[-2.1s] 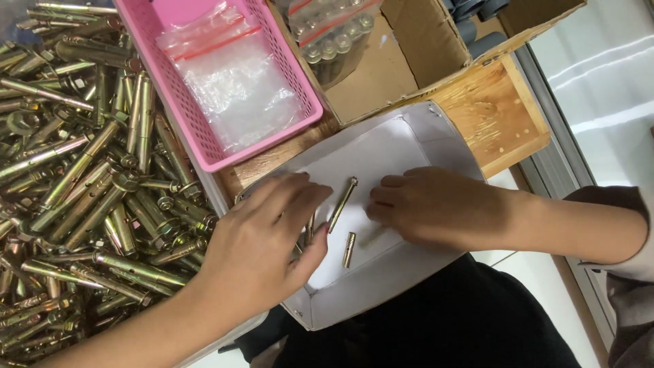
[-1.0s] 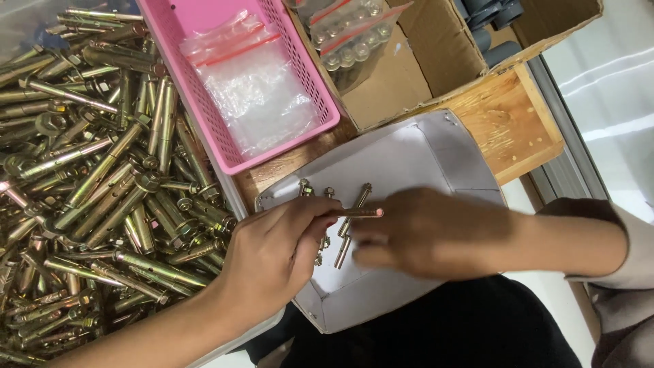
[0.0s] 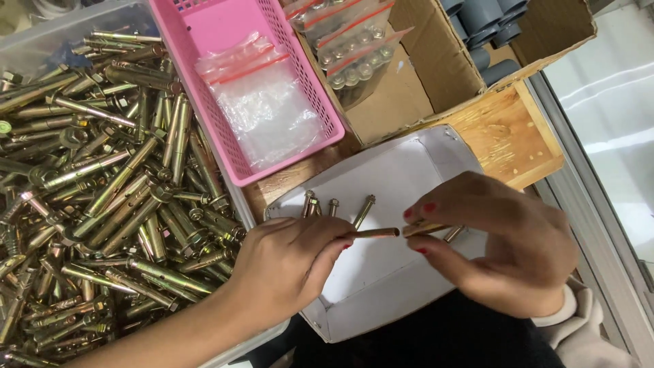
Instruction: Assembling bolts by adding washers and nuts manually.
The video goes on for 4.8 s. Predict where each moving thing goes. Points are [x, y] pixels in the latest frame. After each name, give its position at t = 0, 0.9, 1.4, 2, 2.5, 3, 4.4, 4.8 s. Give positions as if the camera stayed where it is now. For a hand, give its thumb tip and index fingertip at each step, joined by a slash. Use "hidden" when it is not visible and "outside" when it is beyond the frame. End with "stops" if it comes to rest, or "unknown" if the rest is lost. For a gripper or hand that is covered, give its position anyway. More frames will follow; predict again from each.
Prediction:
brass anchor bolt: [368, 233] [358, 239] [358, 240] [362, 235] [360, 242] [362, 241] [364, 246] [365, 246]
brass bolt sleeve: [424, 229] [381, 236] [364, 239] [368, 232] [366, 239] [368, 238] [367, 245] [368, 245]
left hand: [343, 241]/[345, 233] [348, 243]/[346, 238] [353, 252]/[350, 222] stops
right hand: [414, 249]/[440, 221] [389, 255]/[363, 227] [362, 273]/[355, 187] [395, 245]/[376, 202] [452, 231]/[447, 235] [432, 238]/[425, 232] [436, 241]/[423, 244] [417, 244]/[414, 238]

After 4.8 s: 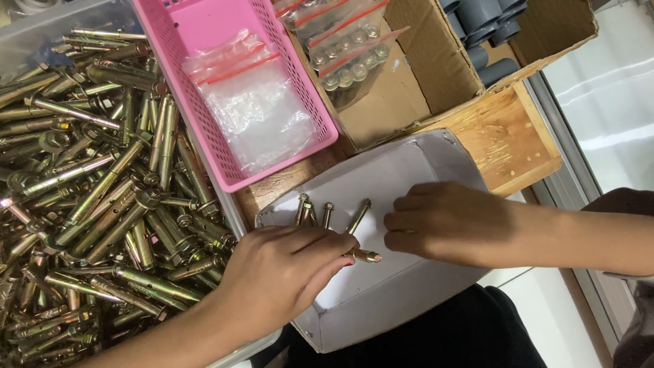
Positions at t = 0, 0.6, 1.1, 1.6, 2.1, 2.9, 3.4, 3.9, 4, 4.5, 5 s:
right hand: [414, 248]/[411, 242] [401, 280]/[396, 274] [391, 273]/[395, 274] [454, 243]/[434, 230] [457, 235]/[436, 219] [432, 207]/[419, 198] [398, 287]/[389, 270] [382, 287]/[387, 262] [384, 283]/[387, 267] [398, 282]/[388, 274] [398, 277]/[393, 271]

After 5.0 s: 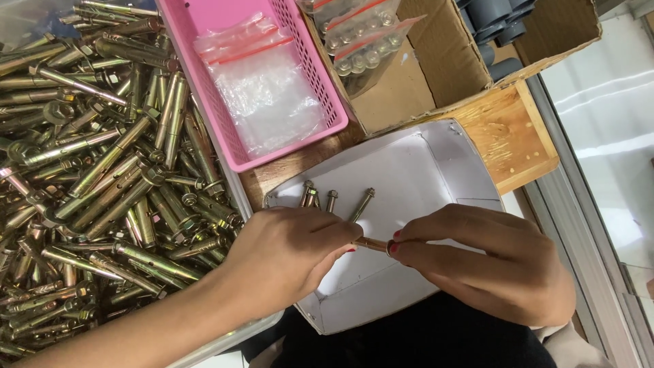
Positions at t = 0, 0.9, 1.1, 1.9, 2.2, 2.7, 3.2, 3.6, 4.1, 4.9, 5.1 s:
brass anchor bolt: [368, 243] [369, 243] [370, 243] [371, 244] [372, 243] [370, 241] [370, 239] [371, 239] [372, 242] [365, 223] [363, 219]
brass bolt sleeve: [373, 244] [376, 246] [377, 245] [380, 246] [381, 246] [380, 242] [380, 241] [380, 241] [382, 244] [372, 219] hidden
small metal washer: hidden [398, 253] [397, 252] [401, 254] [402, 254] [400, 247] [400, 246] [400, 245] [403, 248] [393, 209] hidden
small hex nut: [393, 248] [404, 255] [406, 255] [408, 256] [407, 256] [406, 248] [406, 247] [406, 246] [407, 250] [397, 207] hidden
left hand: [346, 245]/[354, 233] [338, 242]/[350, 232] [338, 243]/[354, 228] [341, 244]/[354, 229] [342, 244]/[354, 231] [340, 243]/[352, 230] [341, 242]/[352, 227] [341, 241]/[353, 228] [342, 244]/[354, 232] [347, 239]/[344, 225] [337, 244]/[354, 202]
right hand: [405, 263]/[402, 257] [389, 268]/[413, 257] [385, 308]/[410, 226] [394, 275]/[422, 254] [400, 274]/[417, 255] [399, 273]/[410, 229] [403, 309]/[426, 258] [407, 267]/[413, 239] [403, 261]/[411, 245] [401, 224]/[394, 204] [399, 229]/[393, 208]

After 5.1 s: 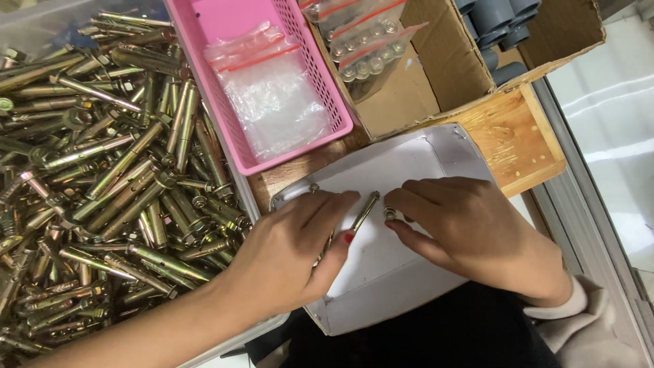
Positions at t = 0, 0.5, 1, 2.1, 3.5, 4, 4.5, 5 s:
brass anchor bolt: [363, 215] [329, 207] stops
brass anchor bolt: hidden hidden hidden [253, 236] [370, 272] [372, 257] stops
brass bolt sleeve: hidden hidden hidden hidden [390, 269] [384, 255] stops
small hex nut: hidden hidden hidden hidden [412, 270] [404, 262] [397, 255] [399, 251]
left hand: [337, 238]/[354, 198] [290, 248]/[303, 212] [137, 256]/[147, 232] [233, 277]/[242, 238] [372, 277]/[377, 268] [363, 258]/[366, 250] stops
right hand: [398, 226]/[392, 205] [364, 233]/[343, 224] [233, 245]/[206, 244] [289, 242]/[272, 227] [439, 270]/[400, 244] [408, 257]/[401, 253] [402, 268]/[405, 249] [407, 266]/[404, 239]

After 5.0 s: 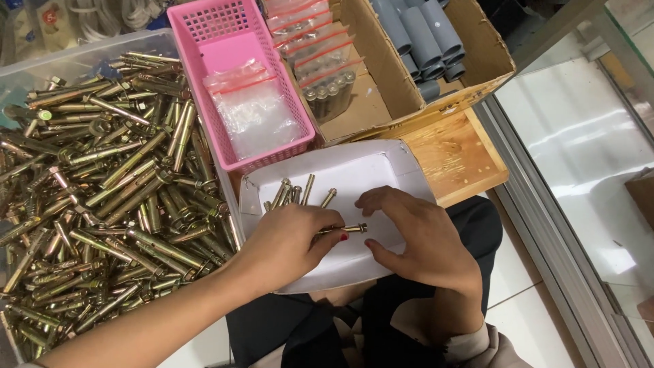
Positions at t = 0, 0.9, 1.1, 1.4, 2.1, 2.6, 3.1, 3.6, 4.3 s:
brass bolt sleeve: [352, 229] [350, 233] [350, 232] [348, 233] [351, 234] [350, 234] [352, 236] [353, 241] [361, 241]
left hand: [335, 231]/[337, 232] [334, 234]/[339, 232] [334, 235]/[338, 232] [334, 235]/[337, 231] [335, 237]/[340, 233] [335, 237]/[341, 233] [336, 238]/[341, 234] [340, 240]/[345, 236] [342, 242]/[344, 243]
right hand: [369, 238]/[364, 214] [372, 230]/[360, 229] [368, 231]/[358, 222] [365, 244]/[357, 219] [365, 240]/[365, 228] [362, 243]/[358, 226] [360, 246]/[359, 230] [360, 244]/[364, 245] [362, 247]/[371, 248]

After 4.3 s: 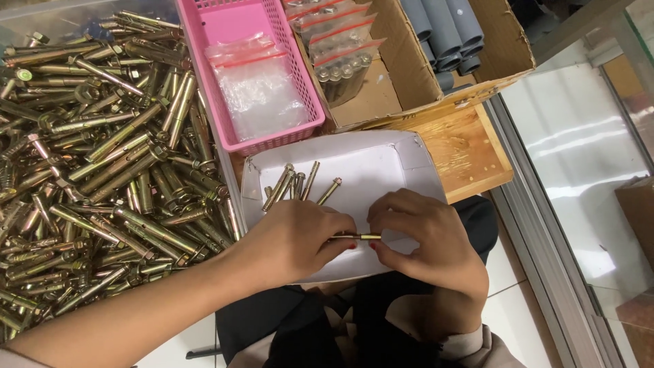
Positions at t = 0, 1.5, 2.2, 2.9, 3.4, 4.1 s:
brass anchor bolt: [350, 236] [360, 225] [345, 211] [347, 232] [370, 228] [370, 228]
left hand: [351, 236]/[351, 237] [355, 229]/[361, 222] [325, 197]/[339, 199] [324, 252]/[351, 197] [338, 226]/[370, 199] [124, 302]/[101, 254]
right hand: [370, 242]/[380, 244] [371, 231]/[374, 236] [379, 228]/[375, 235] [382, 221]/[369, 206] [406, 207]/[380, 208] [157, 308]/[118, 261]

